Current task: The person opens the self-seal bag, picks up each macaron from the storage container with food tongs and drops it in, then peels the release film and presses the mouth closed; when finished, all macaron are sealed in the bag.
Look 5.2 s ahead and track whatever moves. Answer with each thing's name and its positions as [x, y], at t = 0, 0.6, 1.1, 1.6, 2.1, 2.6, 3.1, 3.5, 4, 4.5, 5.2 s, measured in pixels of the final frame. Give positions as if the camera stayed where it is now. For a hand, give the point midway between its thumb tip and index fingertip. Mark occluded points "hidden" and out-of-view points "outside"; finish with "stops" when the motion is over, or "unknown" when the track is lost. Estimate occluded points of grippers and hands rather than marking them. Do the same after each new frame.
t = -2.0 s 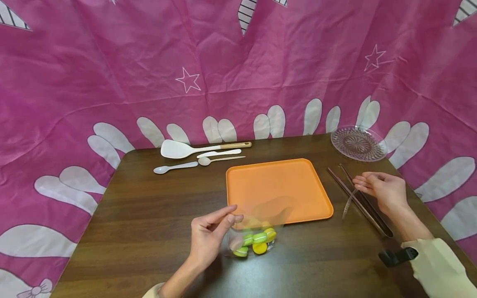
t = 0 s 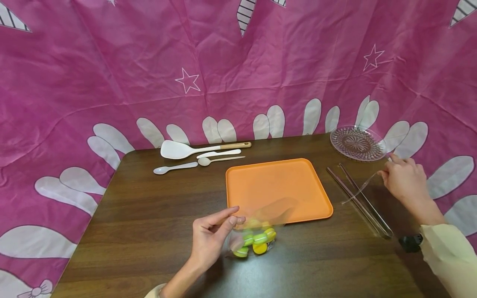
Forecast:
thin clear release film strip: [361, 189] [388, 172] hidden hidden hidden [346, 182] [352, 188] stops
left hand: [235, 215] [235, 216] [236, 216] [236, 216] [235, 217] [235, 216] [234, 216] [231, 216] [223, 213] [221, 213] [217, 218]
right hand: [382, 171] [398, 141] [364, 170] [353, 168] [347, 188] [349, 210] unknown

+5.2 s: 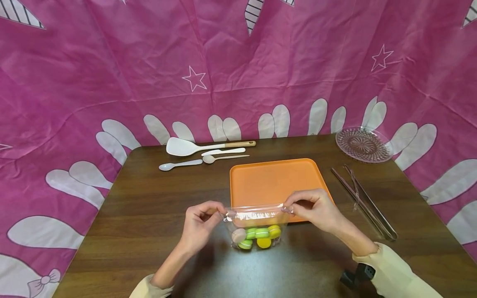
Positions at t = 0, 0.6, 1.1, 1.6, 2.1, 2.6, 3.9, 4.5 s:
left hand: [221, 215] [223, 215] [223, 213] [230, 213] [238, 212] [254, 217] [237, 222] [238, 220]
right hand: [285, 209] [285, 209] [284, 210] [285, 209] [266, 218] [266, 218] [279, 222] [281, 222]

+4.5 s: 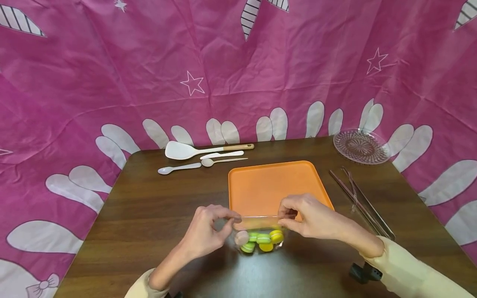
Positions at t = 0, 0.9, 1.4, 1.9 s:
clear self-seal bag of macarons: [259, 235] [260, 240] [237, 204] [200, 192]
left hand: [235, 221] [234, 227] [200, 187] [170, 175]
right hand: [277, 224] [281, 226] [256, 187] [217, 178]

